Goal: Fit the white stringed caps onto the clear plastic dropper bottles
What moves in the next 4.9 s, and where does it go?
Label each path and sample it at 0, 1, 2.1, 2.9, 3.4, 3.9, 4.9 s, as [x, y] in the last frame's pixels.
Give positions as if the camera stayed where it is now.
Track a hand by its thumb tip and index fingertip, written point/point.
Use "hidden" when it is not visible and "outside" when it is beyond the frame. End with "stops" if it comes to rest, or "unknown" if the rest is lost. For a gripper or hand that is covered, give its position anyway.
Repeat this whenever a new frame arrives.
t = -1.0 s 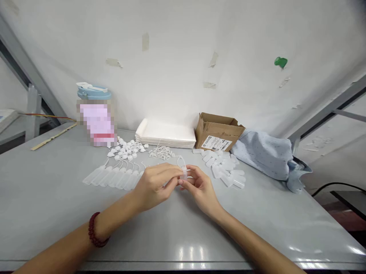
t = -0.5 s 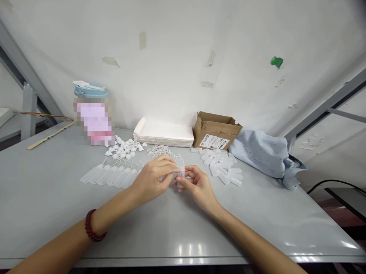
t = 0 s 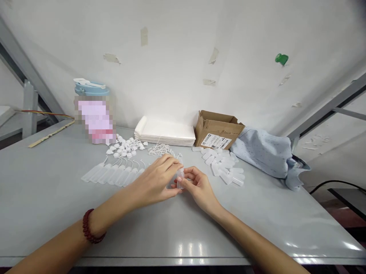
clear dropper bottle with white stringed cap: [180, 178] [170, 178] [166, 180] [164, 183] stops
white stringed cap: hidden [178, 155] [177, 156] [185, 160] [178, 167] [173, 158] [172, 157]
left hand: [181, 186]/[184, 172] [167, 186]/[174, 172] [164, 187]/[171, 174] [168, 171]/[173, 168] [176, 171]/[178, 171] [171, 163]/[173, 165] [171, 162]/[174, 165]
right hand: [178, 177]/[183, 174] [175, 181]/[172, 173] [184, 156]/[175, 156] [186, 161]/[186, 161] [178, 168]/[178, 168] [197, 155]/[191, 150] [199, 156]/[192, 154]

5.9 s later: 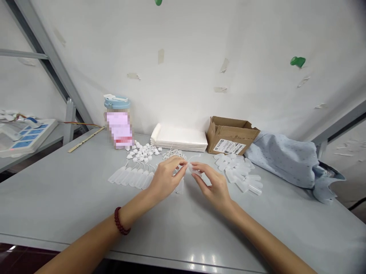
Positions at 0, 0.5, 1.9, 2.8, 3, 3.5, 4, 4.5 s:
white stringed cap: [188, 164] [188, 166] [193, 170] [191, 170] [190, 168] [190, 169] stops
left hand: [186, 165]/[190, 167] [186, 166]/[192, 167] [190, 171]/[192, 173] [189, 171]/[191, 174] [192, 169]/[191, 173] [192, 168]/[190, 169] [192, 171]/[189, 169] [192, 172]/[191, 173]

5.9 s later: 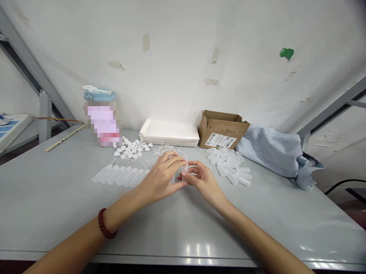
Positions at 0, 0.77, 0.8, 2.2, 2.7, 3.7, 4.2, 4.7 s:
clear plastic dropper bottle: [185, 175] [179, 180] [179, 180] [178, 182] stops
white stringed cap: [186, 167] [180, 172] [180, 172] [178, 173] stops
left hand: [187, 179]/[189, 165] [179, 189]/[181, 174] [179, 189]/[181, 174] [177, 190]/[182, 176] [178, 191]/[182, 177] [161, 152]/[157, 157] [152, 157]/[157, 158] [153, 159]/[158, 160]
right hand: [182, 171]/[185, 165] [186, 176]/[183, 176] [186, 177]/[182, 177] [188, 182]/[178, 177] [188, 182]/[179, 177] [191, 177]/[184, 171] [217, 161]/[212, 155] [215, 162]/[210, 158]

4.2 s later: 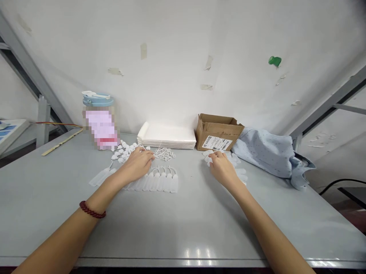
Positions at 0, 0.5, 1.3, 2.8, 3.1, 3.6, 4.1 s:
clear plastic dropper bottle: [208, 159] [208, 160] [205, 163] [188, 168] [187, 169] [186, 170] [185, 174]
white stringed cap: hidden [154, 156] [152, 142] [181, 164] [182, 164] [185, 165] [186, 164]
left hand: [149, 160]/[155, 161] [151, 162]/[155, 163] [154, 156]/[156, 142] [179, 165]/[182, 165] [180, 165]/[180, 164] [181, 169]/[184, 165] [180, 172]/[189, 168]
right hand: [213, 163]/[209, 158] [211, 165]/[206, 160] [203, 165]/[202, 160] [185, 170]/[187, 165] [185, 170]/[187, 163] [183, 173]/[182, 165] [185, 169]/[184, 164]

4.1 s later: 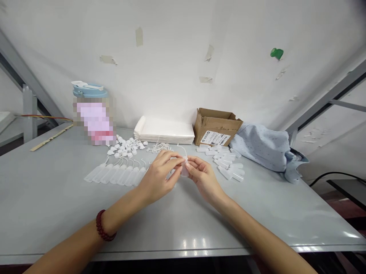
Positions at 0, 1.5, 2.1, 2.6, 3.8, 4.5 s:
clear plastic dropper bottle: [185, 169] [180, 180] stops
white stringed cap: [185, 159] [181, 171] stops
left hand: [180, 167]/[188, 163] [181, 187]/[183, 174] [181, 185]/[182, 174] [182, 187]/[184, 174] [176, 158]/[180, 157] [172, 160]/[175, 155]
right hand: [185, 163]/[184, 159] [186, 171]/[182, 177] [185, 172]/[180, 176] [186, 173]/[180, 175] [136, 237]/[131, 232] [138, 230]/[139, 221]

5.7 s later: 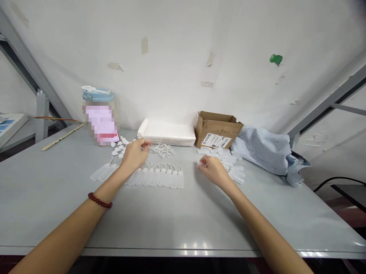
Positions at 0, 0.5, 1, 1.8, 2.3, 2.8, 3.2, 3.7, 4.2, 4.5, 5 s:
clear plastic dropper bottle: [200, 163] [196, 161] [180, 167] [185, 167] [187, 169] [190, 174] [189, 179] [188, 180] stops
white stringed cap: [150, 144] [150, 141] [175, 159] [179, 165] [186, 160] [189, 165] [188, 170] [187, 172] stops
left hand: [148, 147]/[153, 145] [152, 142]/[151, 137] [175, 158]/[174, 157] [180, 165]/[180, 165] [184, 176]/[186, 160] [190, 182]/[193, 165] [187, 184]/[191, 172] [186, 187]/[188, 175] stops
right hand: [201, 166]/[200, 164] [194, 163]/[194, 160] [180, 172]/[179, 166] [179, 170]/[181, 165] [184, 165]/[187, 163] [186, 167]/[191, 167] [197, 184]/[190, 178] [194, 187]/[189, 174] [192, 188]/[188, 176] stops

